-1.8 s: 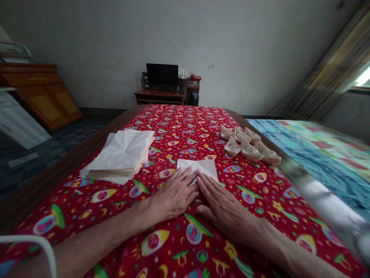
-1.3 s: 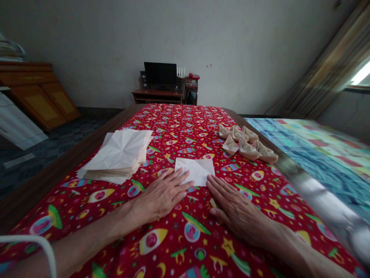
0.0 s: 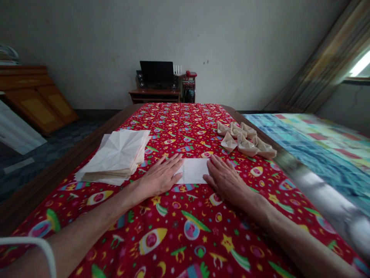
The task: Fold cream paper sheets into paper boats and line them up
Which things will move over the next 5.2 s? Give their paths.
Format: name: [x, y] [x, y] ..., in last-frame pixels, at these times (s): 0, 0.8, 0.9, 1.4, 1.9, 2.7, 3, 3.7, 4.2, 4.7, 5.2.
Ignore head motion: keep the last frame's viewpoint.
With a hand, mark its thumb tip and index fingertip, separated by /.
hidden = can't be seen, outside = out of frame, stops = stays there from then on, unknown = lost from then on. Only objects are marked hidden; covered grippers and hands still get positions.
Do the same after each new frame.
left hand: [182, 175]/[185, 161] [171, 171]/[185, 163] [176, 172]/[186, 164] [183, 182]/[187, 183] [181, 175]/[185, 163] [182, 172]/[185, 164] [189, 178]/[196, 172] [193, 187]/[200, 174] [193, 187]/[198, 174] [176, 188]/[185, 175] [191, 178]/[193, 168]
right hand: [206, 176]/[204, 163] [199, 178]/[193, 177] [201, 177]/[194, 177] [207, 183]/[202, 182] [207, 178]/[207, 184] [204, 172]/[210, 180] [204, 172]/[209, 179] [204, 171]/[209, 177] [196, 200]/[195, 175] [204, 197]/[198, 177] [199, 178]/[196, 166]

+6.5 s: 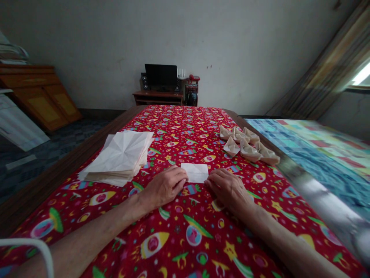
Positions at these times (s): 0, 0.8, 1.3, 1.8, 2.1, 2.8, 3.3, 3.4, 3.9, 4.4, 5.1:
left hand: [186, 180]/[189, 182] [179, 176]/[192, 161] [187, 185]/[199, 173] [189, 188]/[194, 186] [187, 184]/[192, 180] [188, 183]/[188, 187] [187, 179]/[183, 184] [187, 179]/[183, 184] [186, 178]/[182, 183] [186, 178]/[181, 184] [192, 190]/[201, 183]
right hand: [207, 181]/[210, 186] [210, 178]/[212, 182] [209, 182]/[207, 186] [210, 188]/[206, 191] [208, 187]/[202, 184] [206, 183]/[204, 188] [209, 179]/[208, 180] [209, 184]/[205, 183] [207, 192]/[202, 189] [207, 192]/[203, 191] [207, 191]/[204, 192]

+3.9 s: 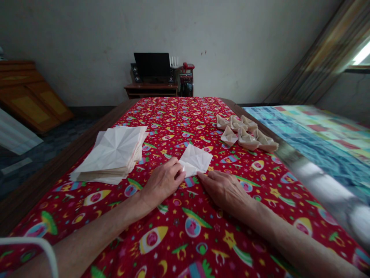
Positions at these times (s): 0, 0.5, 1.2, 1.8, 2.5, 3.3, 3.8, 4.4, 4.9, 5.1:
left hand: [183, 171]/[179, 176] [183, 171]/[178, 177] [190, 183]/[198, 175] [195, 192]/[200, 175] [179, 189]/[186, 179] [188, 177]/[193, 176] [183, 169]/[189, 170] [187, 177]/[192, 172] [179, 174]/[193, 173] [177, 178]/[192, 176]
right hand: [205, 183]/[201, 181] [205, 183]/[202, 183] [205, 183]/[203, 184] [206, 182]/[204, 183] [207, 182]/[207, 185] [209, 157]/[206, 150] [210, 171]/[206, 171] [208, 183]/[201, 182] [200, 190]/[198, 194] [200, 179]/[200, 184]

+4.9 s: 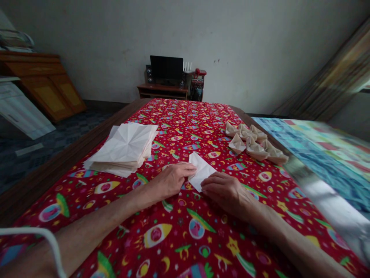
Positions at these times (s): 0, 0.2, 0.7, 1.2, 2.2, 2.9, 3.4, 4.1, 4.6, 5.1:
left hand: [185, 175]/[199, 176] [183, 179]/[199, 179] [181, 181]/[197, 175] [186, 186]/[202, 177] [186, 187]/[202, 179] [187, 187]/[201, 180] [184, 188]/[200, 179] [176, 186]/[194, 185] [195, 169]/[198, 166] [196, 169]/[202, 154]
right hand: [206, 193]/[203, 197] [207, 182]/[205, 188] [205, 171]/[208, 178] [203, 171]/[207, 175] [203, 172]/[208, 175] [202, 187]/[195, 183] [216, 198]/[207, 181] [224, 196]/[215, 185] [211, 179]/[214, 183] [213, 182]/[217, 174]

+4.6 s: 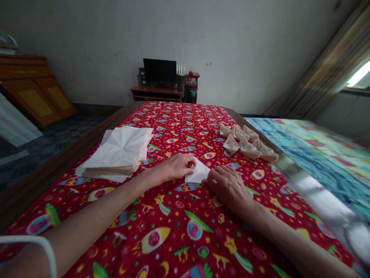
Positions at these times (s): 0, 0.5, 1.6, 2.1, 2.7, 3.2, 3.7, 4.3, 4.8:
left hand: [192, 170]/[195, 168] [192, 170]/[198, 155] [190, 166]/[189, 166] [194, 168]/[192, 168] [183, 171]/[191, 171] [199, 194]/[203, 176] [195, 192]/[198, 174] [185, 170]/[183, 174] [187, 169]/[185, 160]
right hand: [207, 180]/[211, 183] [210, 182]/[213, 174] [210, 169]/[209, 169] [207, 169]/[207, 171] [210, 178]/[208, 176] [213, 186]/[200, 175] [210, 192]/[202, 175] [212, 178]/[213, 183] [211, 172]/[213, 155]

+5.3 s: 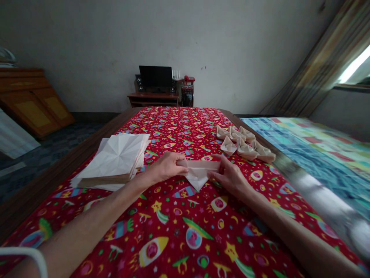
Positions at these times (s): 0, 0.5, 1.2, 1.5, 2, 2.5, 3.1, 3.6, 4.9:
left hand: [187, 169]/[182, 170] [186, 173]/[188, 176] [188, 179]/[189, 181] [186, 173]/[183, 178] [186, 172]/[180, 176] [186, 172]/[180, 177] [185, 172]/[179, 176] [190, 178]/[200, 175] [197, 196]/[201, 180]
right hand: [210, 171]/[212, 158] [212, 175]/[213, 178] [216, 182]/[213, 185] [214, 175]/[218, 183] [218, 178]/[219, 181] [218, 180]/[221, 183] [217, 178]/[221, 182] [217, 177]/[221, 182] [218, 198]/[203, 185]

